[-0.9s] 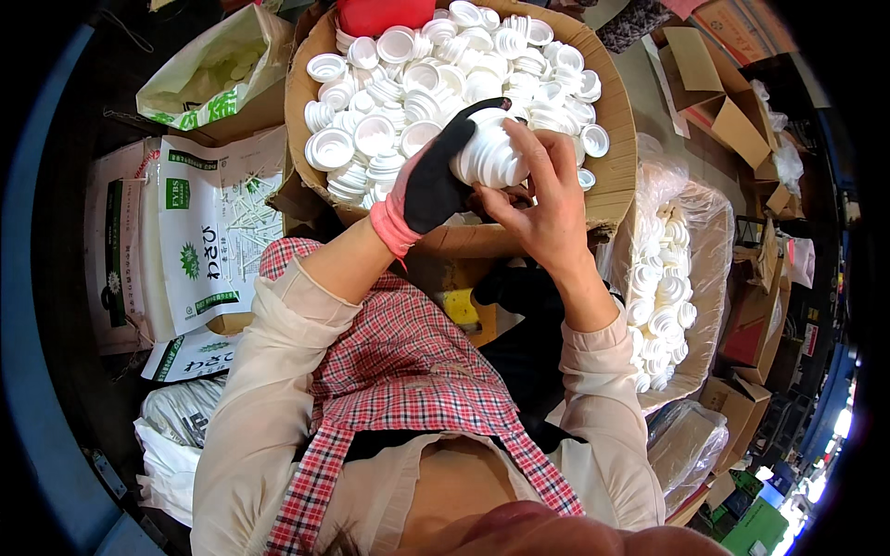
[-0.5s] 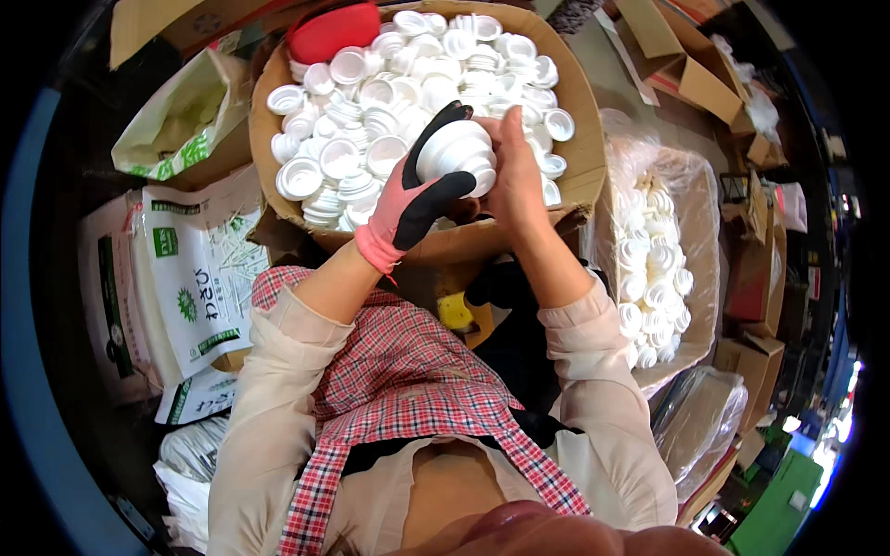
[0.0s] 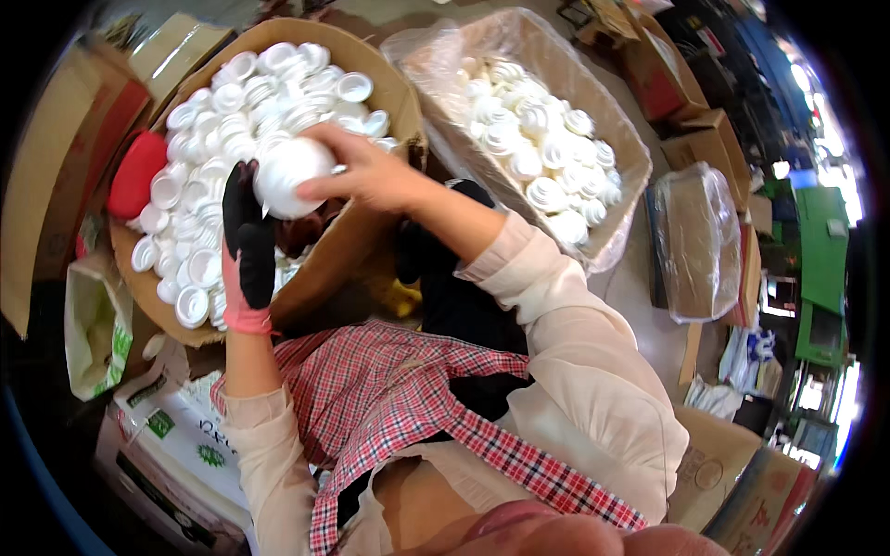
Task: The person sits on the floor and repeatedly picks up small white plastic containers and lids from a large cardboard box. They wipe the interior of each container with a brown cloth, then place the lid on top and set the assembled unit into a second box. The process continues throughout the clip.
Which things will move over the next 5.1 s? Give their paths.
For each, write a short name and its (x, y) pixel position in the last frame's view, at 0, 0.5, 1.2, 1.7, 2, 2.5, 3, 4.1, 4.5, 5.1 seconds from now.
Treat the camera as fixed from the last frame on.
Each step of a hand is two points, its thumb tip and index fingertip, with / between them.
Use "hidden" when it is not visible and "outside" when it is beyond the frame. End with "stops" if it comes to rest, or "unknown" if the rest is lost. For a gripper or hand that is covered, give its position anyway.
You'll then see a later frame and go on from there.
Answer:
white plastic container with lid: (295, 177) (574, 207) hidden hidden hidden hidden hidden hidden hidden hidden
round white plastic container: hidden hidden hidden (199, 231) (186, 241) (196, 218) (200, 222) (209, 241) (210, 239) (243, 217)
white ribbed plastic lid: hidden hidden hidden hidden hidden (259, 159) (262, 128) (219, 230) (220, 227) (256, 207)
left hand: (253, 207)/(245, 167) (223, 223)/(232, 195) (209, 221)/(212, 209) (193, 236)/(191, 215) (167, 247)/(184, 200) (159, 243)/(197, 180) (152, 236)/(188, 182) (243, 232)/(194, 202) (235, 232)/(192, 196) (265, 222)/(230, 179)
right hand: (312, 182)/(308, 137) (576, 203)/(583, 195) (322, 165)/(317, 168) (266, 163)/(275, 155) (282, 164)/(289, 155) (266, 131)/(251, 128) (281, 128)/(262, 98) (245, 258)/(201, 212) (250, 257)/(201, 213) (233, 143)/(235, 191)

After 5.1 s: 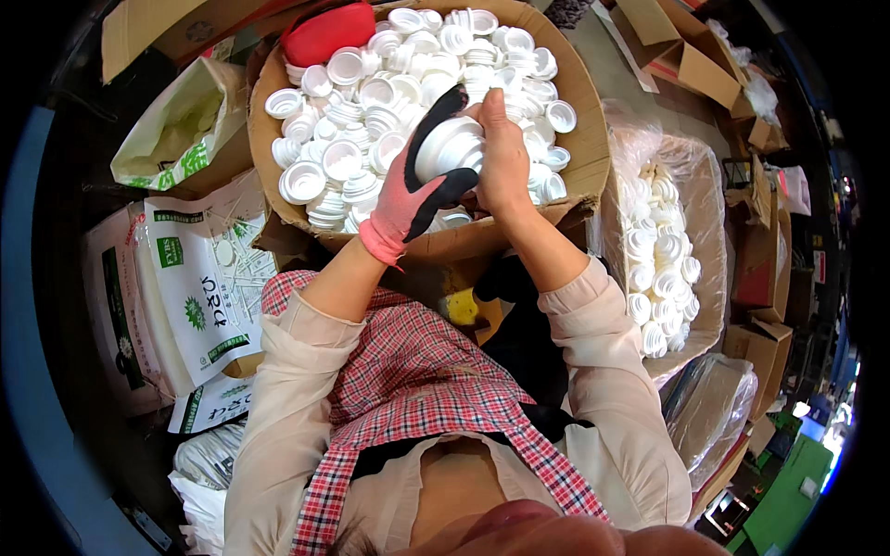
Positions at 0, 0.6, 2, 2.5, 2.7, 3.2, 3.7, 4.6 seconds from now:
round white plastic container: (445, 153) (675, 310) hidden hidden hidden hidden hidden hidden
white ribbed plastic lid: (463, 154) (678, 309) hidden hidden hidden hidden hidden hidden
round white plastic container: hidden hidden (422, 148) (408, 132) (420, 134) (412, 136) (413, 138) (439, 131)
white ribbed plastic lid: hidden hidden hidden hidden (471, 139) (443, 134) (439, 135) (452, 134)
left hand: (466, 173)/(454, 112) (416, 134)/(436, 109) (422, 144)/(428, 111) (404, 126)/(440, 103) (447, 163)/(440, 116) (445, 153)/(441, 109) (436, 153)/(430, 104) (433, 149)/(424, 123)
right hand: (495, 91)/(447, 125) (682, 307)/(692, 307) (453, 115)/(449, 104) (513, 136)/(525, 135) (492, 145)/(501, 135) (444, 169)/(454, 105) (434, 173)/(447, 108) (466, 92)/(446, 108)

